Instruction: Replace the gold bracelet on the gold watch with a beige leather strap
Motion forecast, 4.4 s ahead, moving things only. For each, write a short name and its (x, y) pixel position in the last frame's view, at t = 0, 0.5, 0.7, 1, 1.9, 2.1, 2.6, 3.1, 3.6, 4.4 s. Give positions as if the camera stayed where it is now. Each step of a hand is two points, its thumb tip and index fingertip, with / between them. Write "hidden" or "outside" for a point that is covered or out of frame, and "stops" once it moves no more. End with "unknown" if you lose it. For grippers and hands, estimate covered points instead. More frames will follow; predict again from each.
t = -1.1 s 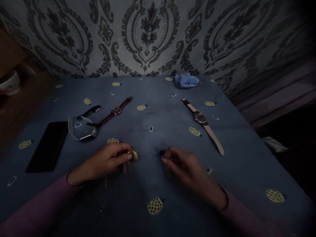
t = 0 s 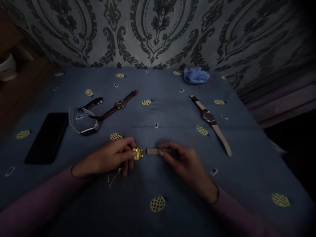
gold watch with bracelet: (137, 154) (137, 152) (136, 153) (115, 140) stops
beige leather strap piece: (154, 151) (156, 150) (155, 150) (157, 147) (155, 141) (155, 141) (155, 141) (154, 140) (154, 141) (154, 143)
thin metal tool: (168, 151) (167, 150) (167, 151) (170, 145) (167, 132) (166, 132) (166, 133) (164, 133) (164, 133) (166, 138)
left hand: (139, 152)/(136, 155) (140, 154)/(133, 159) (139, 154)/(132, 157) (137, 146)/(145, 140) (135, 150)/(147, 141) (136, 151)/(147, 140) (134, 150)/(147, 140) (131, 146)/(148, 144) (138, 146)/(142, 145) (141, 146)/(147, 145)
right hand: (160, 150)/(156, 149) (162, 149)/(158, 149) (161, 150)/(158, 149) (162, 146)/(160, 146) (158, 137)/(158, 139) (157, 136)/(158, 138) (156, 136)/(157, 138) (154, 135)/(156, 138) (155, 136)/(156, 137) (156, 139)/(157, 140)

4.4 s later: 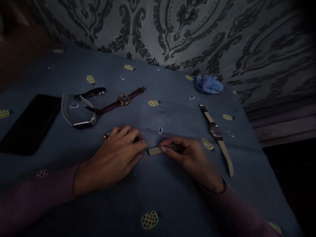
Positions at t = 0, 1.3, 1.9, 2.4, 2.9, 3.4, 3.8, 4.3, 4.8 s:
beige leather strap piece: (156, 151) (163, 162) (172, 160) (171, 162) stops
left hand: (140, 151)/(147, 151) (137, 155)/(145, 155) (159, 155)/(156, 162) (163, 157)/(157, 163) (162, 156)/(157, 161) (166, 155)/(161, 160) (169, 161)/(165, 159) (164, 159)/(163, 158) (162, 161)/(164, 159)
right hand: (159, 146)/(159, 147) (166, 158)/(170, 165) (177, 163)/(175, 165) (174, 163)/(172, 166) (174, 163)/(171, 167) (174, 164)/(171, 167) (177, 165)/(174, 166) (176, 165)/(172, 166) (175, 164)/(171, 166)

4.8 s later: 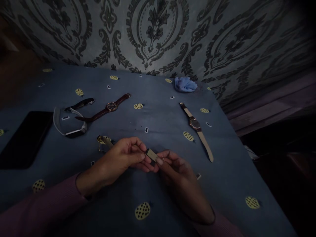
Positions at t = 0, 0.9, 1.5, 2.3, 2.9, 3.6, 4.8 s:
left hand: (147, 155)/(147, 153) (147, 155)/(146, 152) (148, 157)/(146, 153) (150, 156)/(145, 153) (149, 156)/(145, 153) (146, 156)/(147, 154) (138, 160)/(137, 156)
right hand: (155, 155)/(155, 158) (155, 156)/(156, 161) (155, 157)/(155, 163) (156, 157)/(156, 161) (156, 159)/(156, 164) (156, 161)/(155, 166) (160, 159)/(158, 165)

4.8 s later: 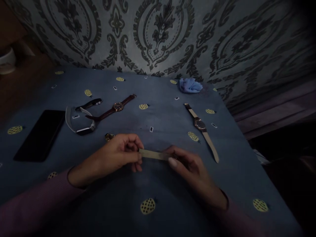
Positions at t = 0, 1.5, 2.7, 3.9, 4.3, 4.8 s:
gold watch with bracelet: (109, 138) (124, 154) (131, 159) (130, 161) stops
beige leather strap piece: (154, 155) (138, 155) (138, 162) (138, 165) stops
thin metal tool: hidden (151, 155) (152, 162) stops
left hand: (145, 157)/(143, 153) (119, 156)/(123, 144) (127, 158)/(129, 157) (128, 163)/(129, 159) stops
right hand: (166, 156)/(163, 163) (138, 153)/(141, 160) (138, 160)/(142, 169) (139, 163)/(142, 170) stops

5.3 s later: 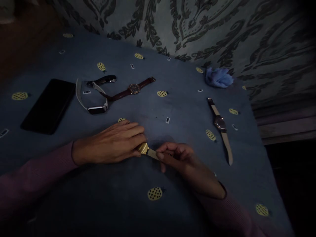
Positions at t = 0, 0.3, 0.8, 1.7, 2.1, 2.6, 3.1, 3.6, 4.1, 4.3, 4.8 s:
right hand: (154, 152)/(155, 158) (154, 151)/(156, 160) (155, 149)/(156, 156) (155, 148)/(156, 154) (155, 149)/(156, 155) (156, 149)/(156, 154) (155, 149)/(155, 157) (156, 150)/(151, 142) (156, 149)/(149, 142) (156, 149)/(149, 143) (154, 152)/(159, 160)

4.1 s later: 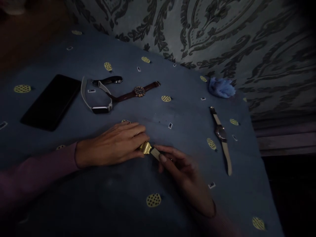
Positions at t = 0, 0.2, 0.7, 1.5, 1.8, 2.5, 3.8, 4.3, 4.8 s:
gold watch with bracelet: (146, 148) (145, 148) (144, 151) (144, 150) (143, 150) (143, 150) (142, 153) (141, 156) (141, 159)
beige leather strap piece: (156, 154) (156, 154) (153, 157) (154, 156) (156, 159) (156, 159) (155, 169) (150, 165) (150, 162)
thin metal tool: hidden hidden (168, 160) (165, 159) (166, 156) (161, 170) (169, 168) (160, 159) (160, 156)
left hand: (145, 153)/(146, 147) (144, 152)/(145, 146) (141, 150)/(141, 147) (142, 152)/(143, 146) (141, 152)/(143, 146) (141, 151)/(143, 146) (141, 156)/(145, 153) (140, 159)/(143, 155) (141, 162)/(141, 159)
right hand: (158, 154)/(151, 146) (158, 154)/(151, 148) (156, 157)/(161, 165) (154, 161)/(155, 156) (167, 157)/(161, 153) (168, 173)/(159, 169) (172, 179)/(159, 171) (156, 168)/(150, 163) (156, 166)/(150, 163)

